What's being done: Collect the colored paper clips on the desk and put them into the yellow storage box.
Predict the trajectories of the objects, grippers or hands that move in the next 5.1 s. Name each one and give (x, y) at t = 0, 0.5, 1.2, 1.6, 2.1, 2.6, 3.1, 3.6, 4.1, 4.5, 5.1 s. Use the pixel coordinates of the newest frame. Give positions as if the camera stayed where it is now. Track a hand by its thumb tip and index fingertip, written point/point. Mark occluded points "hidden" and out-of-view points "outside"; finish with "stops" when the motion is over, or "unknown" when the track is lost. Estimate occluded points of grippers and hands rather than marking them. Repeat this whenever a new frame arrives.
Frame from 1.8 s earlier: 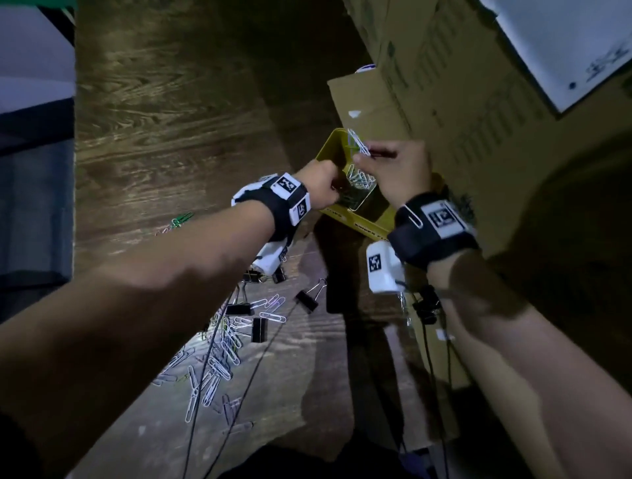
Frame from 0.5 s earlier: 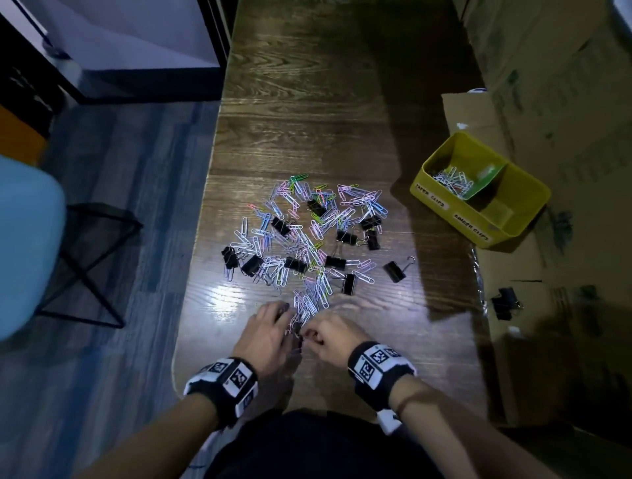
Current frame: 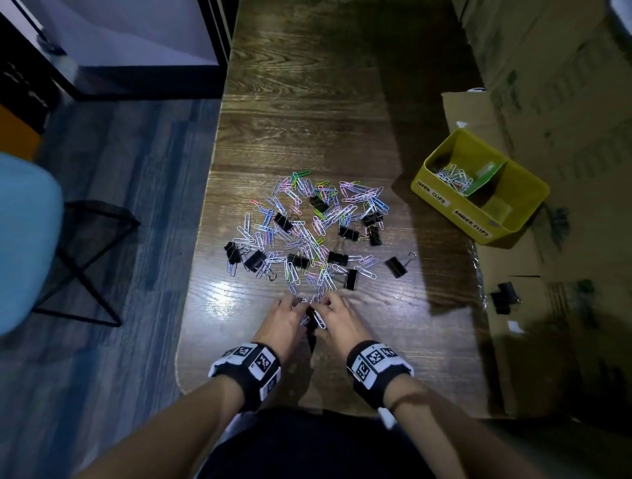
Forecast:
yellow storage box: (480, 188) (480, 188) (480, 188) (480, 188) (478, 178) (472, 215) stops
bunch of colored paper clips: (305, 317) (299, 313) (354, 215) (475, 136) (460, 173) hidden hidden hidden hidden hidden hidden
bunch of colored paper clips: (318, 318) (317, 311) (415, 246) (522, 164) (467, 149) (450, 201) hidden hidden hidden hidden hidden
bunch of colored paper clips: hidden hidden hidden hidden hidden hidden (309, 314) (307, 309) (312, 310) (310, 308) (323, 309)
left hand: (300, 324)/(308, 300) (295, 317)/(298, 303) (351, 232)/(356, 215) (475, 149)/(477, 141) (463, 202)/(440, 202) (429, 217)/(446, 214) (285, 340)/(284, 346) (305, 331)/(313, 290) (295, 333)/(315, 294) (297, 325)/(304, 285) (308, 344)/(312, 314)
right hand: (319, 328)/(312, 303) (330, 313)/(324, 310) (418, 262)/(424, 246) (522, 178)/(534, 162) (474, 155)/(470, 149) (452, 199)/(445, 185) (325, 343)/(318, 328) (307, 344)/(319, 292) (322, 324)/(318, 300) (330, 324)/(322, 309) (335, 315)/(329, 310)

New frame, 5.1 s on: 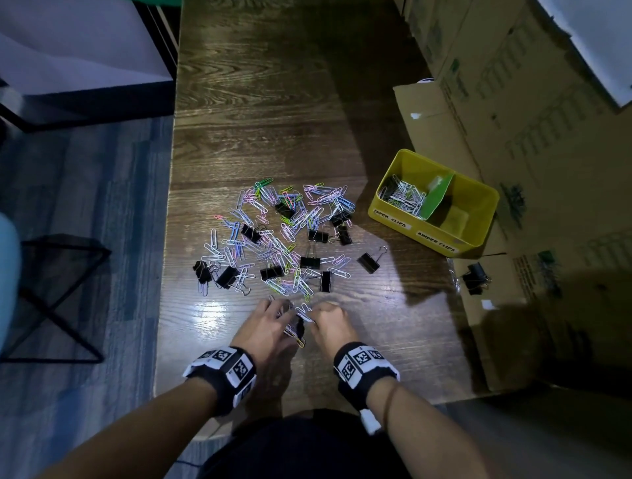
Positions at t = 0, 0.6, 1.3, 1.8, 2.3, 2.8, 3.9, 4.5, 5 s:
black binder clip: (325, 281) (325, 281) (325, 281) (325, 281) (326, 283) (380, 254) (385, 247) stops
black binder clip: (310, 263) (310, 263) (310, 263) (310, 263) (313, 263) (294, 237) (289, 240) stops
bunch of colored paper clips: (301, 316) (327, 305) (445, 153) (405, 188) hidden hidden hidden hidden hidden
bunch of colored paper clips: hidden hidden hidden hidden hidden (302, 279) (306, 311) (303, 310) (301, 309)
bunch of colored paper clips: hidden hidden hidden hidden hidden (328, 265) (315, 312) (316, 303) (319, 306)
left hand: (290, 354)/(291, 323) (292, 313)/(295, 313) (419, 182)/(422, 182) (338, 210)/(342, 211) (309, 267)/(314, 258) (291, 252)/(295, 247) (306, 307)/(302, 282) (301, 322)/(307, 295) (295, 309)/(299, 308)
right hand: (313, 320)/(308, 316) (326, 314)/(327, 304) (441, 163)/(450, 153) (404, 190)/(399, 173) (323, 294)/(324, 272) (378, 259)/(382, 246) (304, 338)/(321, 280) (311, 331)/(310, 297) (330, 309)/(322, 306)

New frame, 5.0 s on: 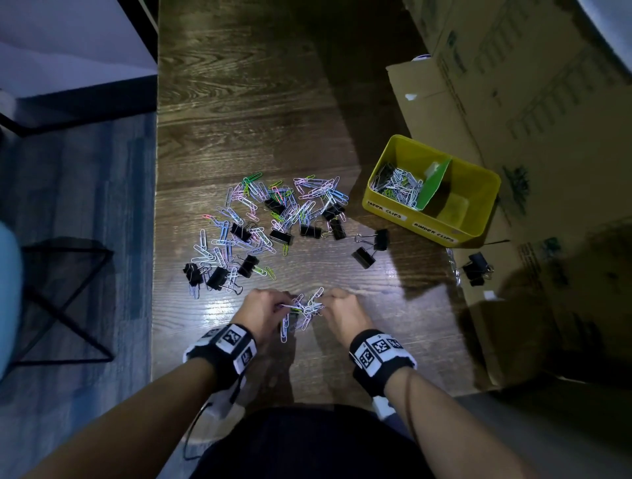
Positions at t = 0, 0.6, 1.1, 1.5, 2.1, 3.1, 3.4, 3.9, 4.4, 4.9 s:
bunch of colored paper clips: (293, 309) (329, 226) (414, 172) hidden hidden hidden hidden hidden hidden hidden
bunch of colored paper clips: (313, 304) (376, 251) (457, 156) (398, 180) hidden hidden hidden hidden hidden hidden
bunch of colored paper clips: hidden (302, 314) (302, 314) (302, 314) (302, 314) hidden hidden (276, 296) (256, 319) (277, 316)
bunch of colored paper clips: hidden hidden hidden hidden hidden hidden hidden (338, 313) (290, 313) (300, 310)
left hand: (288, 309)/(293, 307) (325, 224)/(328, 216) (404, 180)/(405, 176) (358, 186)/(368, 185) (289, 336)/(300, 296) (283, 330)/(277, 329) (297, 332)/(301, 317) (283, 303)/(281, 296) (272, 293)/(267, 311) (276, 316)/(278, 324)
right hand: (324, 307)/(317, 304) (365, 262)/(367, 250) (439, 164)/(442, 156) (405, 182)/(400, 171) (309, 333)/(321, 285) (321, 327)/(314, 314) (324, 325)/(313, 316) (333, 303)/(326, 307) (290, 317)/(285, 301) (310, 311)/(307, 305)

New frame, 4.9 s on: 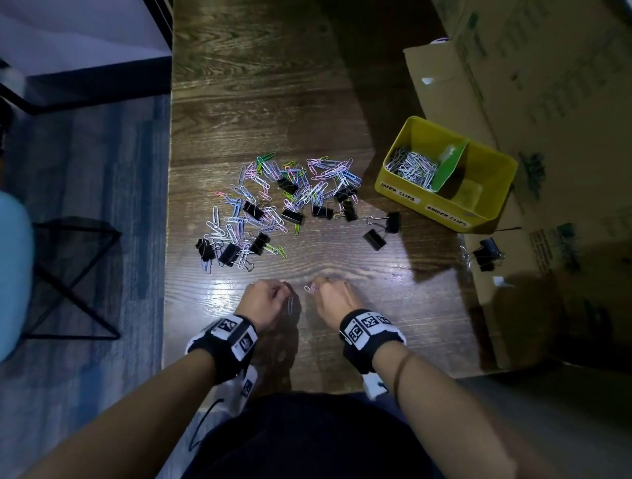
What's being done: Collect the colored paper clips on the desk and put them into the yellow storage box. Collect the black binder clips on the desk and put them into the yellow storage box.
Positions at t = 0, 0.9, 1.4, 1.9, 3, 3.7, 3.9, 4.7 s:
black binder clip: (260, 243) (260, 243) (260, 243) (260, 243) (260, 243) (262, 247) (263, 248) (338, 226)
black binder clip: (253, 210) (253, 210) (253, 210) (253, 210) (320, 231) (342, 236) stops
black binder clip: (229, 254) (229, 254) (229, 254) (229, 254) (225, 257) (225, 154) (235, 153) (237, 145)
black binder clip: (205, 250) hidden hidden hidden hidden hidden (222, 156) (216, 152)
bunch of colored paper clips: (287, 293) (402, 163) hidden hidden hidden hidden hidden hidden
bunch of colored paper clips: (310, 288) (437, 146) hidden hidden hidden hidden hidden hidden
bunch of colored paper clips: hidden hidden hidden hidden hidden hidden (252, 192) (264, 198)
left hand: (287, 292)/(289, 301) (419, 149)/(424, 151) (410, 161)/(425, 147) (231, 223)/(225, 206) (232, 260)/(223, 252) (227, 159)/(216, 155) (233, 155)/(224, 142) (264, 197)/(266, 174)
right hand: (321, 289)/(317, 284) (439, 145)/(437, 149) (427, 130)/(421, 133) (299, 228)/(284, 214) (320, 236)/(317, 227) (244, 246)/(243, 238) (257, 239)/(257, 241) (281, 231)/(263, 205)

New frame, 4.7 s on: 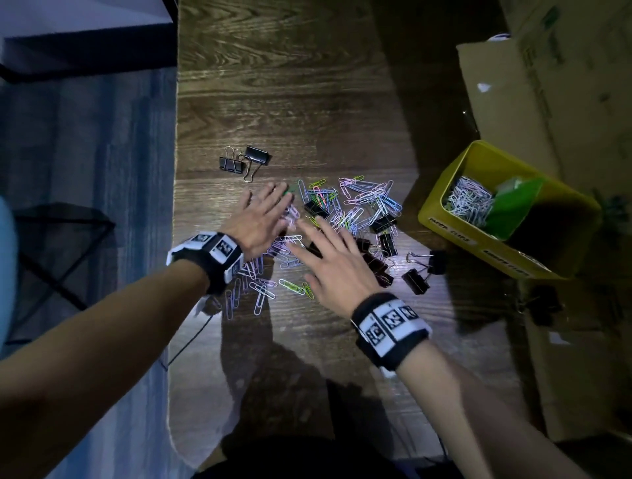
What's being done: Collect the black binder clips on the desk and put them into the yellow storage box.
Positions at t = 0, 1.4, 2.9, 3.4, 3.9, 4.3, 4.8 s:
bunch of colored paper clips: (286, 222) (300, 333) (301, 309) (403, 237) (487, 194) hidden hidden
bunch of colored paper clips: hidden (323, 333) (365, 318) (467, 270) (537, 168) (464, 199) hidden
left hand: (288, 224)/(291, 194) (315, 290)/(304, 255) (291, 325)/(304, 316) (400, 255)/(411, 246) (474, 211)/(481, 203) (416, 204)/(431, 191) (319, 334)/(333, 316)
right hand: (311, 272)/(290, 240) (335, 346)/(326, 304) (367, 325)/(365, 312) (468, 287)/(476, 268) (539, 182)/(545, 167) (479, 200)/(468, 188) (370, 316)/(358, 298)

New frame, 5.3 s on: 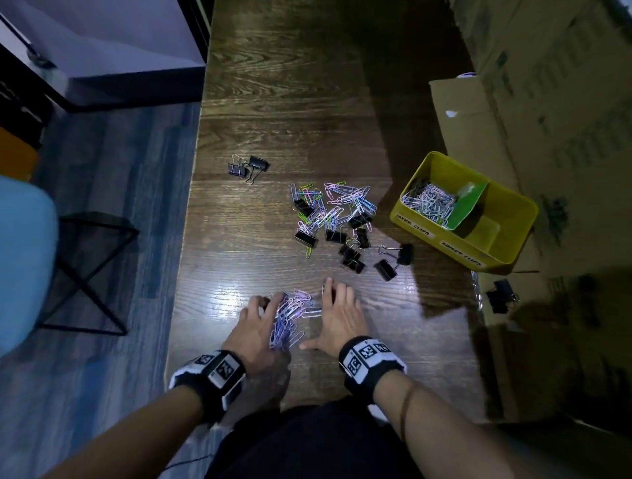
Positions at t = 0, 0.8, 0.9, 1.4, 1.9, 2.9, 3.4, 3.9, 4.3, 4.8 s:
bunch of colored paper clips: (283, 324) (287, 313) (285, 312) (276, 299) (303, 256) (419, 201) hidden hidden hidden hidden
bunch of colored paper clips: (304, 308) (303, 315) (304, 315) (316, 299) (364, 262) (435, 190) (417, 202) hidden hidden hidden
left hand: (288, 346)/(283, 295) (287, 320)/(290, 309) (286, 318)/(288, 307) (273, 302)/(274, 296) (307, 261)/(308, 258) (412, 198)/(429, 193) (341, 216)/(358, 219) (292, 322)/(301, 300) (288, 336)/(284, 293) (298, 312)/(303, 306)
right hand: (298, 345)/(329, 275) (304, 320)/(305, 311) (303, 320)/(303, 309) (317, 304)/(320, 297) (364, 269)/(367, 261) (436, 186)/(437, 182) (426, 198)/(417, 190) (309, 342)/(324, 286) (297, 342)/(309, 293) (314, 316)/(311, 313)

